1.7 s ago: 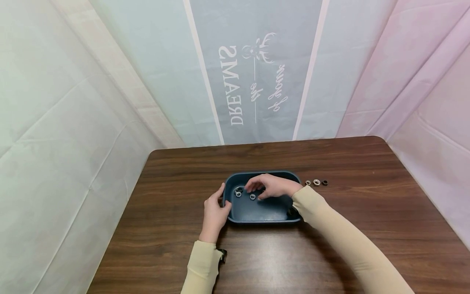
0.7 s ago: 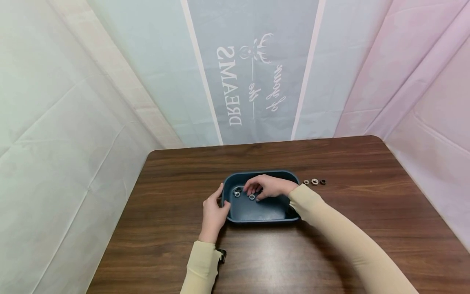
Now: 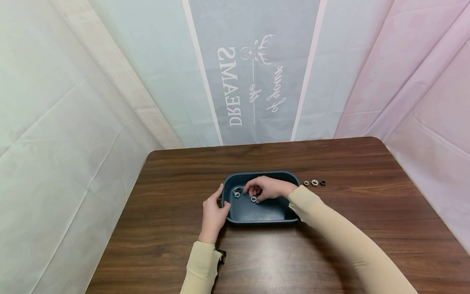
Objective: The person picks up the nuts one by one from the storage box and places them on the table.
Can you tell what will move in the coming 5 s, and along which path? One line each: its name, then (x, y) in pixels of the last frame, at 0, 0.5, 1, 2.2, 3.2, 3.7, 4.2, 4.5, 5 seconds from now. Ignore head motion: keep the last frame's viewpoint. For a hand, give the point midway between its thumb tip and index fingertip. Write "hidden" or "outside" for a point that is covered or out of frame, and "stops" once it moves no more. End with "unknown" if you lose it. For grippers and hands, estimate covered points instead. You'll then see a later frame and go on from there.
silver hex nut: (253, 199) (254, 199) (254, 198) (258, 189) (285, 185) (294, 180) (305, 177) (312, 177) (321, 177)

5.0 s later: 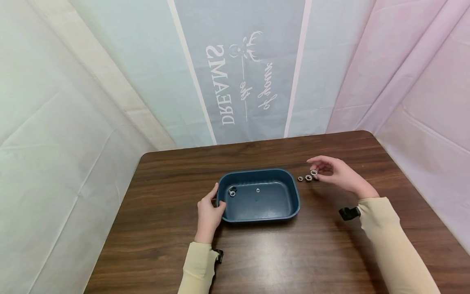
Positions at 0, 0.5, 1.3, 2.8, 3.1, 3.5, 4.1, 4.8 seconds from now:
silver hex nut: (314, 172) (319, 175) (323, 175) stops
right hand: (317, 171) (323, 172) (328, 173) stops

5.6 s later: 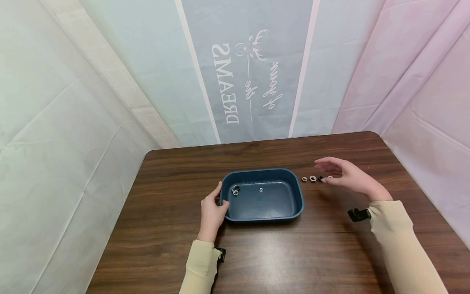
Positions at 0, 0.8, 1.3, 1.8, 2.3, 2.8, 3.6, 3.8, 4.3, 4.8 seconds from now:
right hand: (325, 173) (304, 172) (288, 173) (273, 176) (257, 179) (251, 183) (247, 188) (246, 189) (243, 190) (242, 192)

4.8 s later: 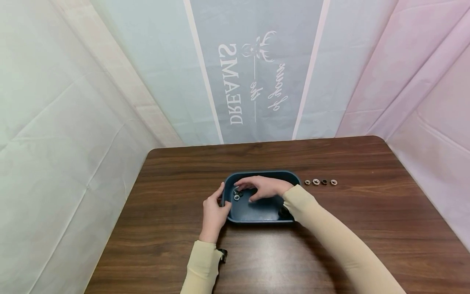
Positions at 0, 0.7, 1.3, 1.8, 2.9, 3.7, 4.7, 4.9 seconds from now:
black hex nut: (241, 194) (244, 201) (245, 202) (245, 203) (246, 201) (246, 198) (251, 192) (252, 191)

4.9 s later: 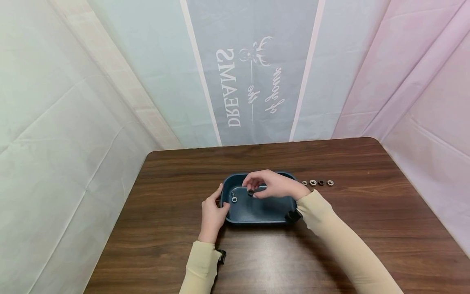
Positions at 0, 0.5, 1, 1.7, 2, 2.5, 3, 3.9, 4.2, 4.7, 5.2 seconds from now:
black hex nut: (250, 193) (258, 191) (269, 191) (286, 196) (293, 196) (303, 191) (305, 193) stops
right hand: (252, 193) (260, 190) (272, 190) (289, 194) (297, 193) (308, 190) (310, 192) stops

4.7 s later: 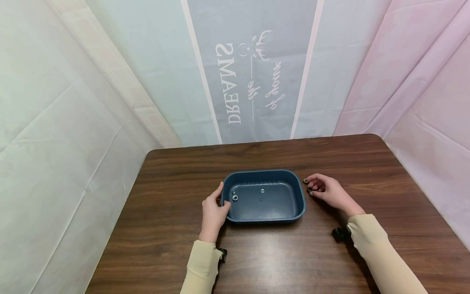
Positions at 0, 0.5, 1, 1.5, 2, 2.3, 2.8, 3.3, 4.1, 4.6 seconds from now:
right hand: (314, 188) (313, 187) (313, 187) (315, 187) (319, 187) (318, 185) (314, 183) (309, 181) (290, 182) (279, 182)

